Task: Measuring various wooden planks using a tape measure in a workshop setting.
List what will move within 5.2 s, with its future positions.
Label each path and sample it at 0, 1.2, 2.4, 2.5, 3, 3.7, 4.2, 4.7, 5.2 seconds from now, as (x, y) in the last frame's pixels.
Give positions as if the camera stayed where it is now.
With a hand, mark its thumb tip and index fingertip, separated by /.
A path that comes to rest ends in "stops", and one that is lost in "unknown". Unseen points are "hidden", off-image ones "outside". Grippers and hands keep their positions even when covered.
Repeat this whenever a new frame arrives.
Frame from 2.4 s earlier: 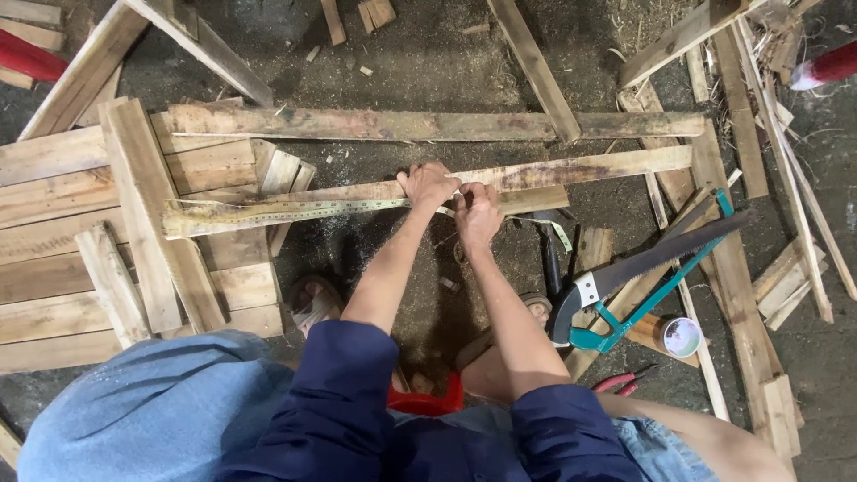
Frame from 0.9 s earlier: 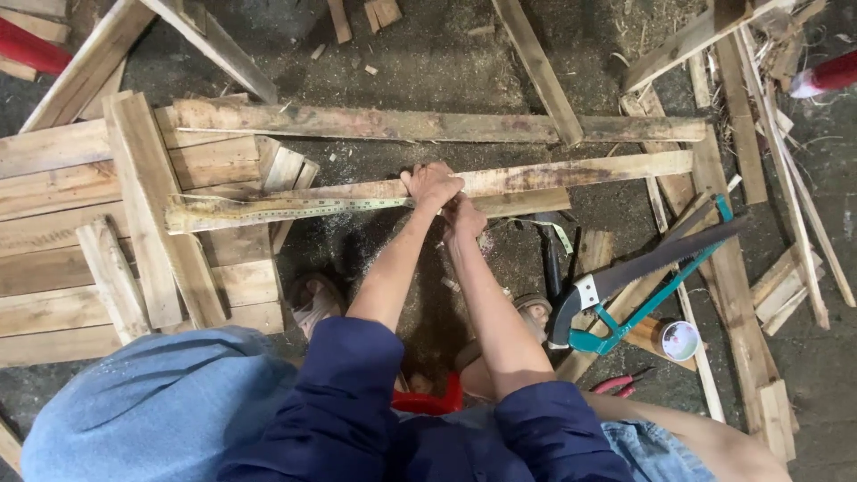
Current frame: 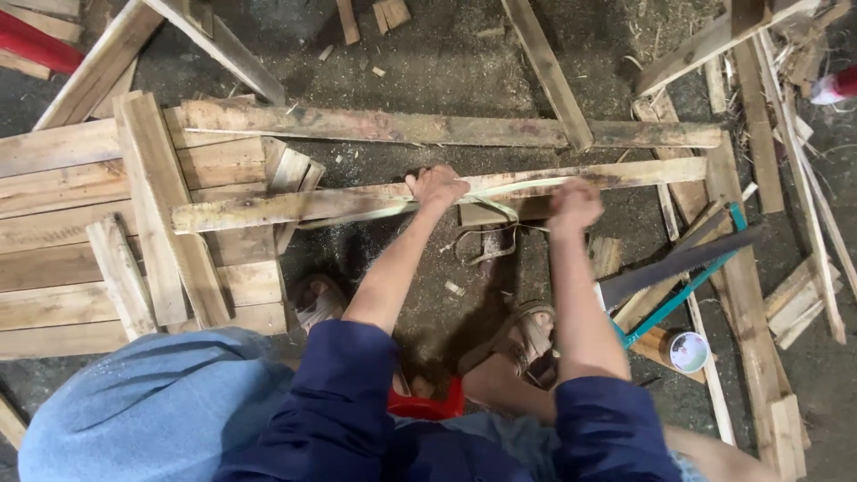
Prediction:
pale green soft measuring tape: (485, 195) (567, 197) (558, 205) (557, 208) (559, 208) (534, 206) (529, 205) (523, 204) (536, 211)
long pale stained wooden plank: (462, 190) (486, 182) (494, 173) (495, 173) (493, 175) (486, 181) (461, 191) (462, 192) (466, 195)
right hand: (578, 187)/(574, 185) (684, 185)/(692, 177) (711, 191)/(709, 179) (711, 194)/(710, 189) (713, 189)/(708, 187) (593, 200)/(591, 187) (465, 228)/(474, 222) (471, 216)/(473, 215) (467, 223)/(469, 222)

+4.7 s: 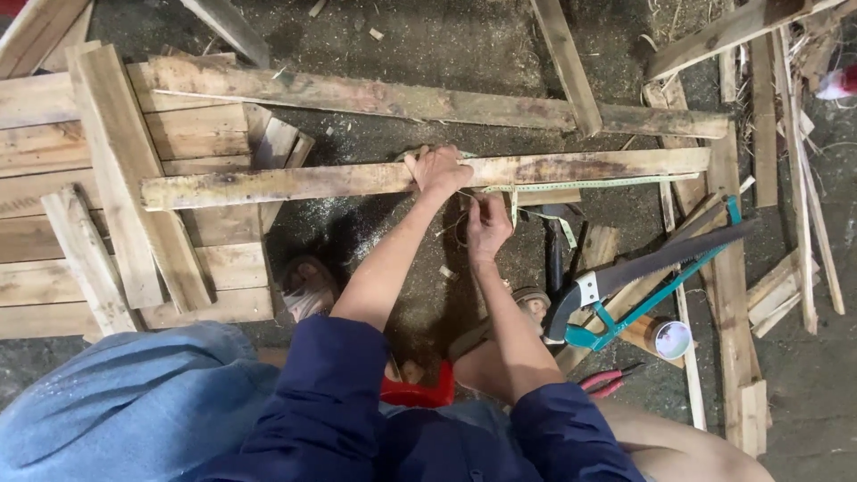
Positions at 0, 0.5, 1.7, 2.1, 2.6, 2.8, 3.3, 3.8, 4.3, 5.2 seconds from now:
pale green soft measuring tape: (536, 187) (549, 196) (527, 239) (540, 278) outside outside outside outside outside (577, 313)
long pale stained wooden plank: (469, 171) (470, 174) (461, 168) (442, 174) stops
left hand: (465, 172)/(463, 166) (467, 176)/(462, 167) (476, 172)/(470, 152) (505, 221)/(505, 228) (616, 396)/(632, 389) (643, 461)/(662, 445) outside/(669, 474) outside (621, 412)/(630, 415) (352, 189)/(347, 194)
right hand: (473, 196)/(476, 195) (469, 203)/(471, 203) (493, 240)/(497, 243) (550, 233)/(554, 227) (668, 362)/(664, 360) (676, 406)/(669, 394) (679, 440)/(671, 429) (674, 447)/(664, 434) (668, 419)/(662, 406) (808, 286)/(804, 277)

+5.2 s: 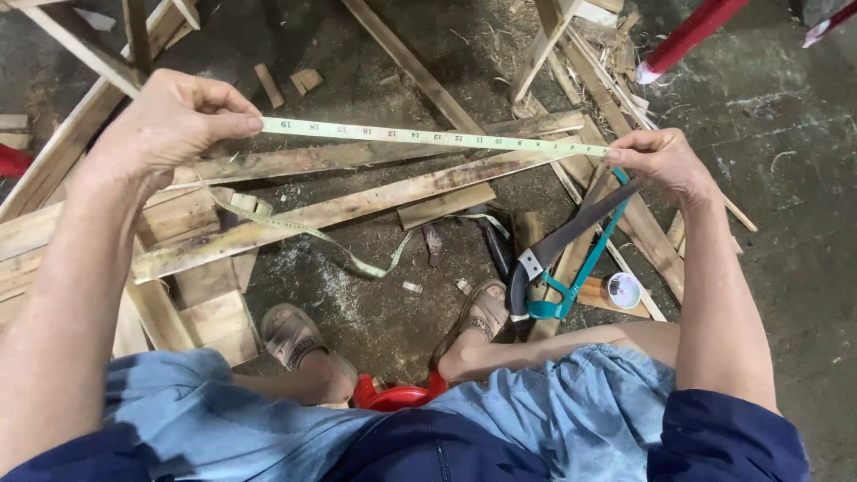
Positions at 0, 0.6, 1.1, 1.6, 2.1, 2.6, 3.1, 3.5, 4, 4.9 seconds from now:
pale green soft measuring tape: (388, 135) (364, 152) (305, 174) (290, 217) (324, 221) (348, 201) (357, 208) (358, 218) (351, 227) (346, 229)
left hand: (264, 129)/(262, 133) (258, 156)/(255, 158) (134, 191)/(130, 199) (28, 270)/(27, 267) (105, 273)/(101, 276) (131, 249)/(130, 252) (134, 254)/(126, 256) (127, 265)/(121, 273) (134, 279)/(123, 270) (121, 286)/(121, 289)
right hand: (606, 157)/(603, 153) (625, 157)/(623, 156) (625, 143)/(630, 137) (613, 157)/(614, 152) (596, 161)/(597, 162) (580, 158)/(579, 154) (594, 162)/(587, 158) (611, 162)/(604, 158) (594, 159)/(591, 158) (588, 158)/(587, 150)

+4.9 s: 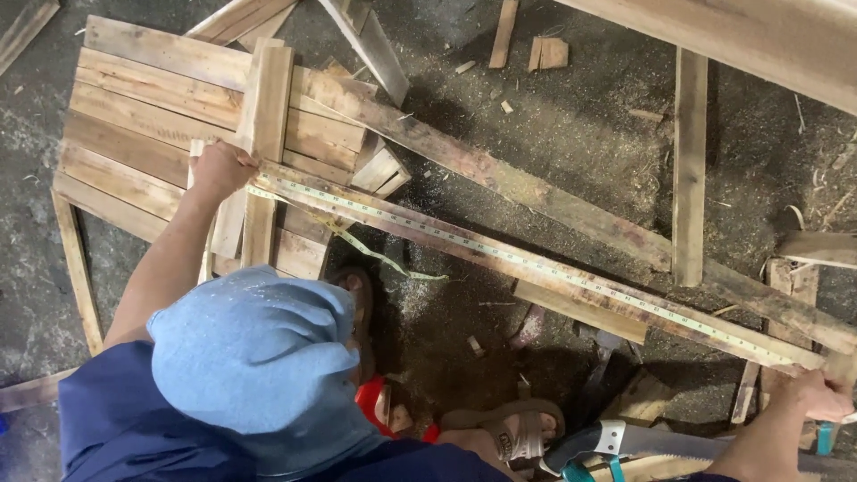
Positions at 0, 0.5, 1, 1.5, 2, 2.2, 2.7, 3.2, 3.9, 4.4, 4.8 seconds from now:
pale green soft measuring tape: (469, 245) (470, 245) (480, 247) (485, 248) (483, 288) (389, 307) outside outside outside outside outside
left hand: (255, 169)/(254, 169) (240, 167)/(239, 178) (248, 164)/(253, 171) (255, 158)/(249, 182) (277, 151)/(267, 165) (349, 287)/(365, 286) outside outside outside outside outside
right hand: (819, 373)/(830, 365) (822, 375)/(820, 373) (818, 378)/(828, 379) (826, 372)/(822, 372) (803, 304)/(813, 288) (702, 291)/(717, 265) outside outside outside outside outside

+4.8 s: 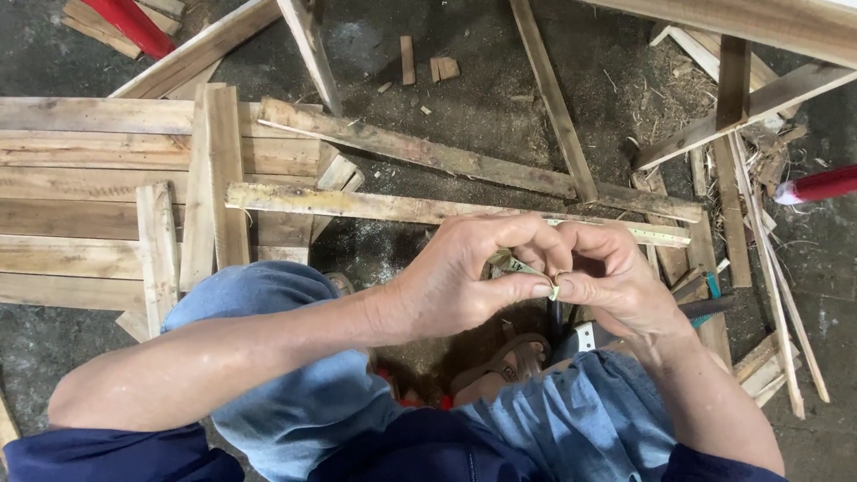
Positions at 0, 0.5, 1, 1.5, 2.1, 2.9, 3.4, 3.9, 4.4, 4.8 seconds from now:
pale green soft measuring tape: (546, 284) (544, 277) (548, 259) (541, 245) (460, 195) (370, 90) (376, 115) (367, 160) (566, 229) (557, 291)
left hand: (556, 286)/(573, 272) (554, 275)/(573, 269) (557, 259)/(581, 255) (542, 260)/(554, 252) (372, 193)/(373, 184) outside unknown
right hand: (549, 285)/(561, 276) (545, 283)/(552, 246) (554, 262)/(553, 216) (561, 232)/(545, 250) (574, 218)/(570, 212) (677, 199)/(678, 196) (725, 220)/(728, 216) (735, 224)/(740, 221) (657, 193)/(644, 184) (616, 260)/(616, 245)

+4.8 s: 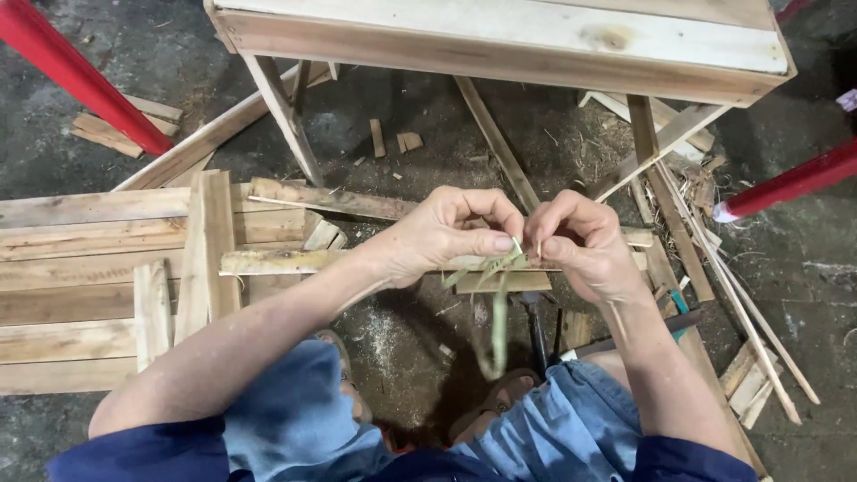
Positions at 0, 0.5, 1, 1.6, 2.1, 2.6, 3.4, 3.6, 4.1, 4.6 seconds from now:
pale green soft measuring tape: (501, 274) (502, 264) (489, 273) (498, 268) (485, 276) (480, 261) (467, 270) (473, 221) (390, 143) (319, 193)
left hand: (518, 248)/(524, 236) (524, 255)/(526, 243) (521, 254)/(524, 242) (518, 259)/(520, 243) (522, 259)/(526, 244) (513, 236)/(518, 228) (489, 211)/(495, 225) (474, 182)/(470, 189) (222, 66)/(201, 51) (89, 163)/(80, 169)
right hand: (540, 245)/(542, 237) (520, 245)/(527, 236) (515, 253)/(525, 241) (508, 252)/(516, 245) (513, 254)/(522, 242) (503, 244)/(514, 230) (500, 211)/(500, 204) (495, 203)/(492, 190) (525, 211)/(518, 204) (538, 229)/(541, 225)

